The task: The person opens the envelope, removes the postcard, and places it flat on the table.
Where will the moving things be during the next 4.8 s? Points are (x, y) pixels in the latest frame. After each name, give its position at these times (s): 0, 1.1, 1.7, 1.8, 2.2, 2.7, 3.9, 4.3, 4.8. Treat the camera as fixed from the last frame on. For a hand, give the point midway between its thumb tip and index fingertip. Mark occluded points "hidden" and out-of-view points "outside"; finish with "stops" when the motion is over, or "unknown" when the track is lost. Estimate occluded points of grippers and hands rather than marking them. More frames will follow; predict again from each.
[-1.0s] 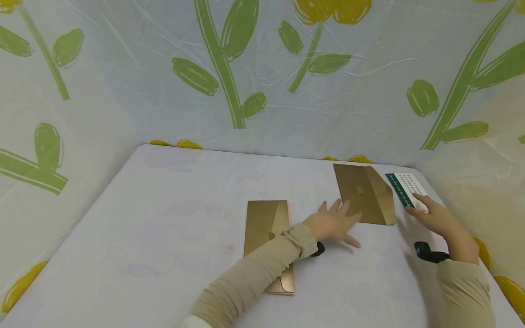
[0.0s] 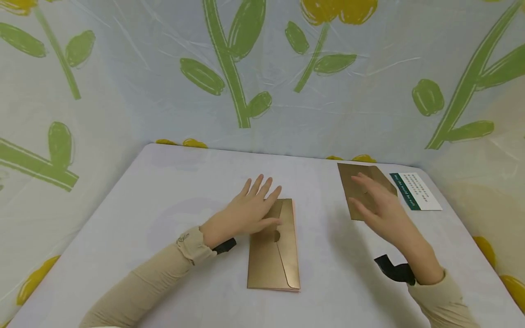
left hand: (283, 206) (280, 248) unknown
right hand: (353, 191) (284, 251) (282, 253) unknown

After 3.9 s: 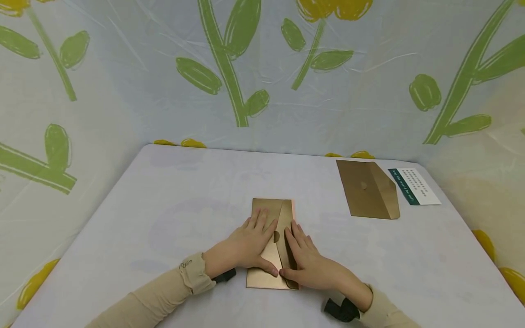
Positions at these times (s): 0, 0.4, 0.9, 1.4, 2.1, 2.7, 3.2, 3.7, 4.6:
right hand: (284, 249) (284, 249) (288, 246) (297, 235) (301, 242) unknown

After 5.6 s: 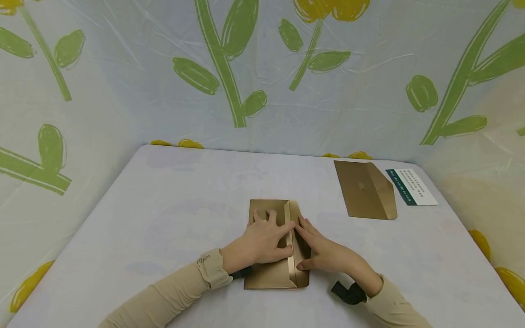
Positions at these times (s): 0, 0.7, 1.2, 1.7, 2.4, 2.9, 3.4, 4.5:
left hand: (296, 235) (294, 235) (295, 241) (293, 247) unknown

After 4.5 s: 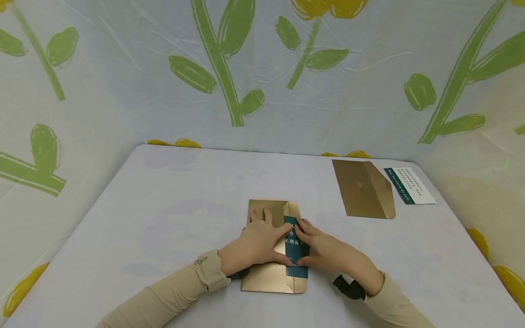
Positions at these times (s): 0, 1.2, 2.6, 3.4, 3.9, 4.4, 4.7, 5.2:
dark green postcard: (294, 247) (297, 247) (300, 246) (307, 246) (309, 247) (312, 247) (316, 247) (322, 248)
right hand: (297, 246) (291, 249) (295, 250) (304, 251) (305, 250) (308, 250) (312, 251) (319, 252)

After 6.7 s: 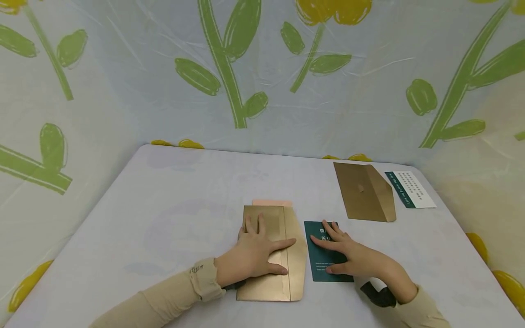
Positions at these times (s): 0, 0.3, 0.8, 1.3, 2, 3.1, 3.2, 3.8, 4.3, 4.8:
gold envelope: (272, 253) (276, 262) (289, 270) (304, 274) (332, 278) (346, 278) (349, 279) (372, 279) (389, 279) (391, 278)
dark green postcard: hidden (330, 256) (345, 267) (368, 273) (392, 278) (403, 276) (407, 276) (433, 274) (440, 273) (446, 273)
left hand: (294, 257) (298, 267) (315, 278) (329, 283) (357, 292) (349, 312) (352, 313) (378, 315) (395, 317) (400, 314)

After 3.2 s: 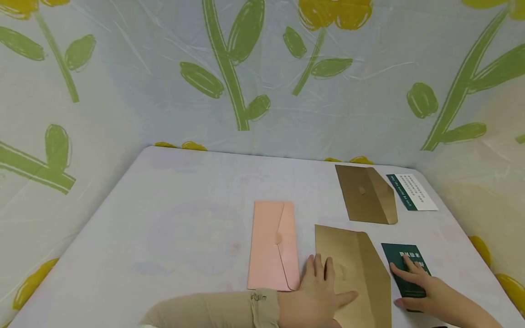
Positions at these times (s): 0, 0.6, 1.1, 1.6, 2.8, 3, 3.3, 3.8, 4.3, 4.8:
gold envelope: (351, 279) (374, 280) (390, 280) (393, 278) stops
dark green postcard: (409, 276) (435, 275) (442, 273) (448, 273) (453, 277) stops
left hand: (354, 314) (380, 316) (397, 319) (402, 316) (400, 316) (398, 311) (393, 303) (330, 248) (282, 233) (276, 247)
right hand: (394, 284) (422, 281) (426, 278) (432, 278) (438, 278) (437, 261) (427, 240) (367, 202) (303, 213) (283, 242)

